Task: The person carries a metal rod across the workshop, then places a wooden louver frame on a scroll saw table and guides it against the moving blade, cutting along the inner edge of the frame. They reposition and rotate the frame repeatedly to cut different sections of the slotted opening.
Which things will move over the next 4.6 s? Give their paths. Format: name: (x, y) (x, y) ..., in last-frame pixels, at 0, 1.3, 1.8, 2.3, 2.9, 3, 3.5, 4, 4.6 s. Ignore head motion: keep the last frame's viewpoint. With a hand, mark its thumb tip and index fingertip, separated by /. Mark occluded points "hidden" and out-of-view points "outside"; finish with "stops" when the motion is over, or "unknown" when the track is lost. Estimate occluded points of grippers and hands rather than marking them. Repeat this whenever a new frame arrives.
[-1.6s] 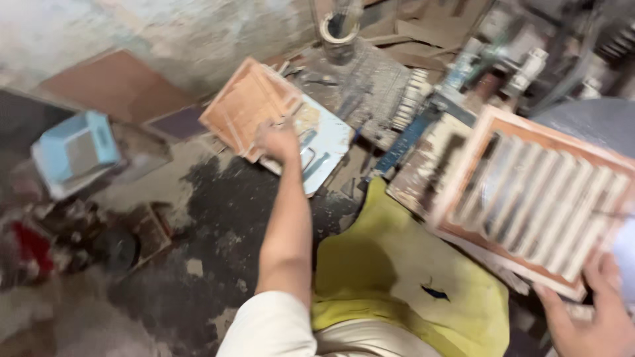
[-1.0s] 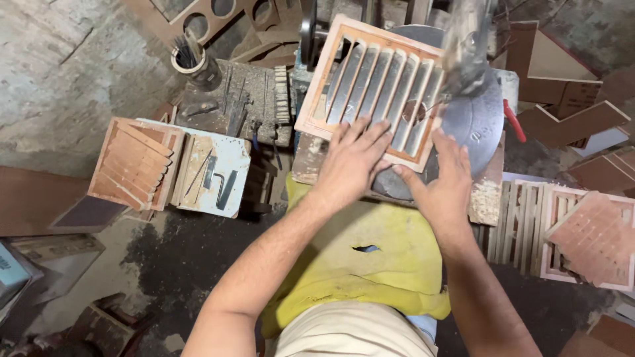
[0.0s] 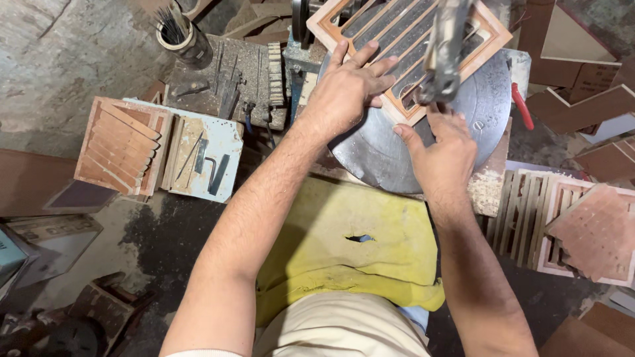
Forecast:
slotted wooden louver frame: (409, 35) (369, 50) (370, 47) (370, 42) (338, 81) (336, 100) (349, 143) (347, 134) (334, 108)
left hand: (377, 103)/(393, 80) (385, 122)/(386, 96) (389, 117)/(388, 91) (389, 120)/(386, 93) (376, 140)/(379, 109) (381, 155)/(382, 119) (415, 169)/(403, 132) (415, 160)/(401, 126) (383, 158)/(381, 121)
right hand: (398, 132)/(428, 106) (417, 130)/(427, 100) (417, 122)/(431, 95) (429, 111)/(430, 87) (432, 104)/(447, 78) (431, 106)/(432, 75) (426, 92)/(431, 70) (427, 84)/(438, 65) (430, 105)/(430, 68)

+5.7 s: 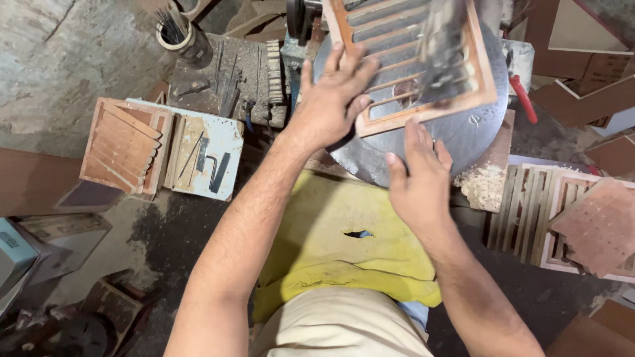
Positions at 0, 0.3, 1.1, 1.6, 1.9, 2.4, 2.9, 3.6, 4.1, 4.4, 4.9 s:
slotted wooden louver frame: (409, 48) (418, 45) (460, 47) (453, 43) (442, 39) (478, 58) (484, 62) (487, 58) (486, 52) (478, 42) (491, 61)
left hand: (368, 98)/(371, 57) (345, 58)/(336, 17) (404, 132)/(393, 83) (411, 129)/(390, 78) (417, 129)/(388, 79) (402, 125)/(401, 73) (399, 119)/(409, 68) (399, 99)/(409, 59) (398, 98)/(406, 55) (396, 96)/(401, 53) (385, 103)/(403, 55)
right hand: (394, 157)/(412, 122) (466, 113)/(477, 73) (430, 127)/(444, 109) (437, 120)/(448, 99) (440, 115)/(451, 93) (428, 129)/(446, 113) (425, 129)/(446, 115) (426, 124)/(448, 108) (426, 118)/(448, 103) (434, 114)/(451, 99) (545, 119)/(533, 119)

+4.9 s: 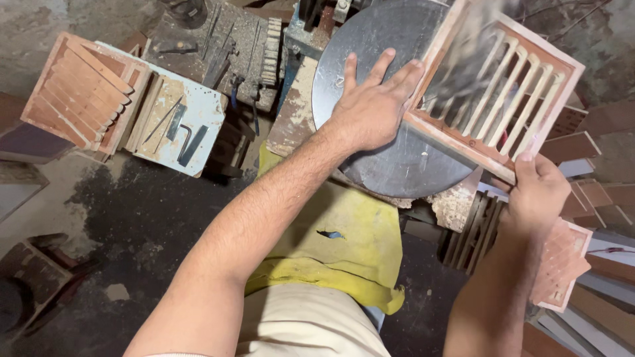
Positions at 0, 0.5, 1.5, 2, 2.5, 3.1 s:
slotted wooden louver frame: (494, 89) (485, 142) (445, 184) (451, 183) (500, 97) (474, 66)
left hand: (389, 107)/(416, 64) (403, 97)/(424, 58) (418, 85)/(436, 47) (412, 92)/(430, 54) (401, 110)/(424, 74) (412, 143)/(406, 93)
right hand: (527, 155)/(515, 152) (477, 218)/(470, 218) (377, 232)/(376, 213) (392, 244)/(393, 228) (518, 182)/(511, 183) (482, 129)/(470, 119)

